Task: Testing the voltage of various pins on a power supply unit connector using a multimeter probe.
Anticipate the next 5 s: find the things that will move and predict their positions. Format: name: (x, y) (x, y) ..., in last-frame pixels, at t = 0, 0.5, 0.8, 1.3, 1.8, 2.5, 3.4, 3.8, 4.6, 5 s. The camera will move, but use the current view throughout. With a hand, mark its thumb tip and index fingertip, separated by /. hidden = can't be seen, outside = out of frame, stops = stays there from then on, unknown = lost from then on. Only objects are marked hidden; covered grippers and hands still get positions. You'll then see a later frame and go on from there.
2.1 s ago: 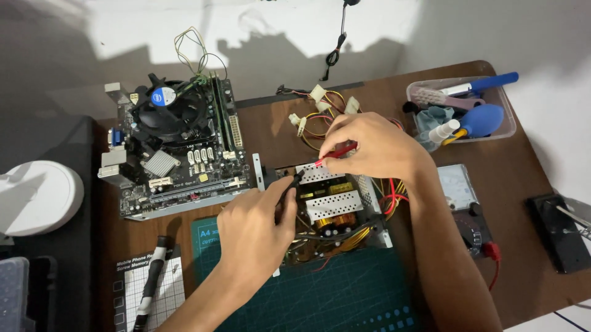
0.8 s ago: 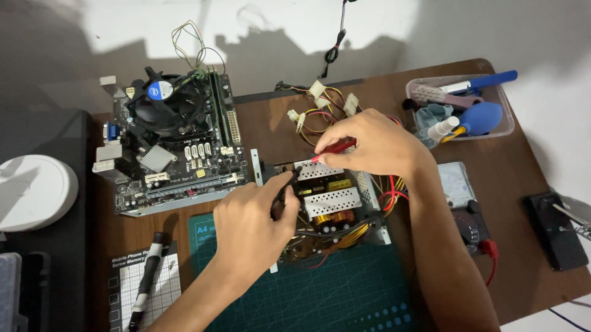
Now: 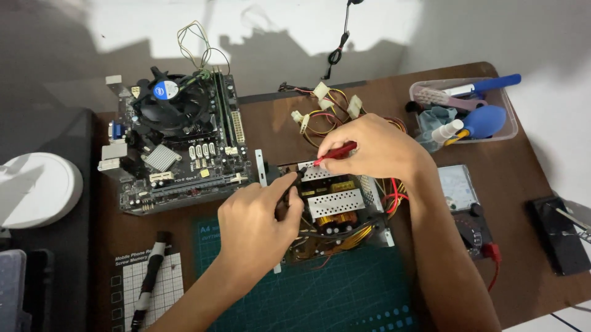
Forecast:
black multimeter probe: (289, 189) (294, 190) (294, 195) (293, 195) (294, 194) (304, 185) (304, 183) (298, 183) (300, 181) (289, 198)

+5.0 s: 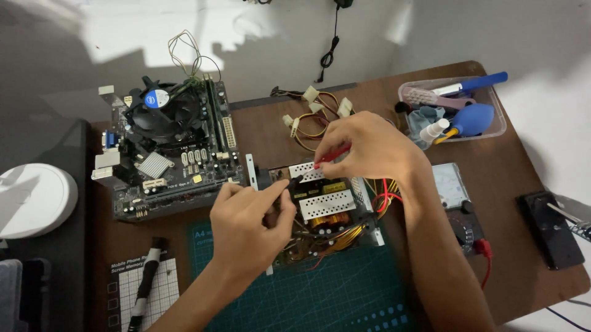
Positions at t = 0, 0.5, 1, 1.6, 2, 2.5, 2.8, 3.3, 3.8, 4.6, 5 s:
red multimeter probe: (332, 155) (333, 158) (331, 162) (326, 165) (328, 170) (331, 167) (331, 166) (331, 165) (331, 166) (331, 164) (329, 156)
left hand: (286, 190)/(292, 184) (286, 195)/(292, 195) (282, 199)/(278, 205) (282, 195)/(283, 204) (283, 196)/(284, 205) (285, 194)/(283, 211) (285, 194)/(284, 207) (289, 192)/(283, 212) (287, 191)/(285, 210) (285, 191)/(285, 195) (282, 204)/(290, 201)
right hand: (322, 167)/(318, 167) (324, 170)/(319, 168) (320, 176)/(313, 175) (316, 180)/(312, 180) (319, 185)/(329, 183) (320, 178)/(345, 169) (320, 178)/(345, 169) (321, 178)/(338, 176) (319, 180)/(337, 176) (319, 179)/(330, 172) (320, 163)/(309, 164)

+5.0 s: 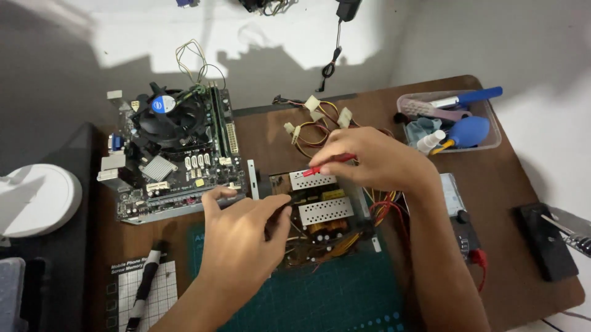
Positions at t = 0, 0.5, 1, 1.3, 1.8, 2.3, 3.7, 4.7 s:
red multimeter probe: (329, 163) (337, 167) (339, 168) (340, 169) (339, 169) (341, 173) (342, 186) (334, 176)
black multimeter probe: (275, 217) (277, 217) (281, 224) (289, 230) (287, 241) (286, 237) (286, 229) (281, 223)
left hand: (283, 209)/(290, 207) (287, 214)/(285, 216) (288, 223)/(283, 229) (297, 231)/(293, 234) (296, 241)/(283, 249) (297, 238)/(284, 242) (293, 228)/(281, 234) (286, 212)/(283, 222)
right hand: (320, 170)/(310, 171) (327, 177)/(319, 176) (332, 178)/(319, 177) (330, 180)/(318, 175) (327, 179)/(319, 178) (329, 185)/(325, 186) (336, 198)/(332, 204) (325, 191)/(317, 182)

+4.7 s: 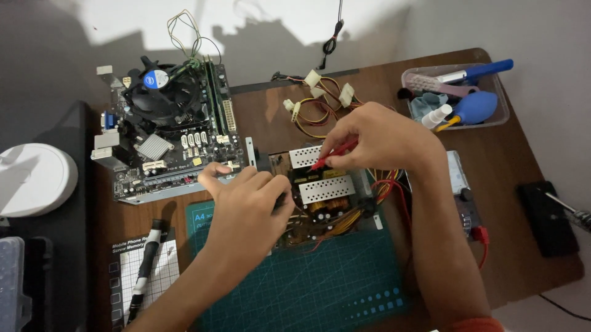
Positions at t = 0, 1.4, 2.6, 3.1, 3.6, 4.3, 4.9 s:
red multimeter probe: (335, 152) (327, 158) (326, 159) (332, 157) (332, 164) (328, 158) (325, 161)
left hand: (286, 189)/(283, 200) (291, 182)/(285, 190) stops
right hand: (326, 168)/(318, 158) (313, 172)/(319, 168) (311, 173)/(318, 168) (322, 171)/(326, 167) (323, 176)/(328, 172) (323, 164)/(328, 171) (313, 171)/(309, 169)

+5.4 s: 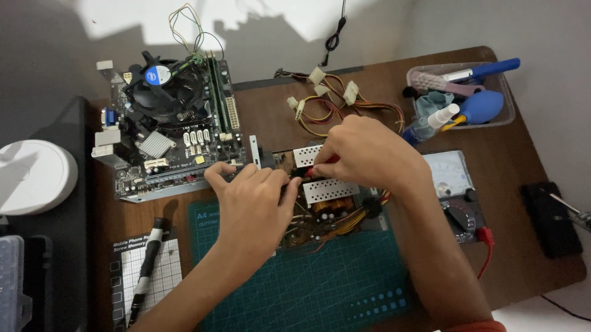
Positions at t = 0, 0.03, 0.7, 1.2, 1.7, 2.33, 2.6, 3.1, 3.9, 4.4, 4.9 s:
left hand: (292, 181)/(286, 186) (292, 181)/(286, 186) (295, 181)/(287, 187) (296, 180)/(289, 186) (297, 178)/(291, 186) (298, 182)/(292, 186) (298, 182)/(291, 185) (299, 182)/(292, 188) (295, 180)/(284, 182) (293, 186)/(284, 187) (275, 180)/(271, 201)
right hand: (316, 172)/(312, 173) (317, 172)/(312, 173) (317, 165)/(320, 174) (317, 168)/(313, 171) (325, 162)/(320, 166) (322, 168)/(316, 168) (320, 170)/(316, 170) (319, 171)/(314, 170) (319, 168)/(313, 160) (319, 174)/(310, 167) (322, 164)/(322, 169)

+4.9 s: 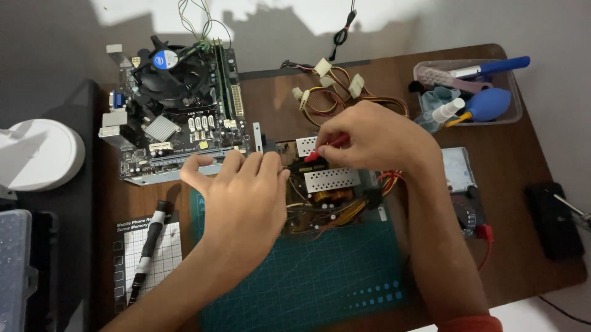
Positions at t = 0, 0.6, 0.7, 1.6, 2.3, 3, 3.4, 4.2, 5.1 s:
left hand: (276, 165)/(271, 185) (274, 174)/(270, 198) (275, 175)/(271, 200) (284, 171)/(277, 191) (288, 171)/(279, 194) (289, 171)/(280, 193) (290, 167)/(282, 189) stops
right hand: (323, 151)/(323, 157) (321, 155)/(322, 167) (324, 154)/(323, 167) (321, 155)/(318, 157) (318, 156)/(318, 163) (318, 158)/(319, 163) (322, 153)/(329, 159) (330, 151)/(344, 154) (327, 155)/(341, 161)

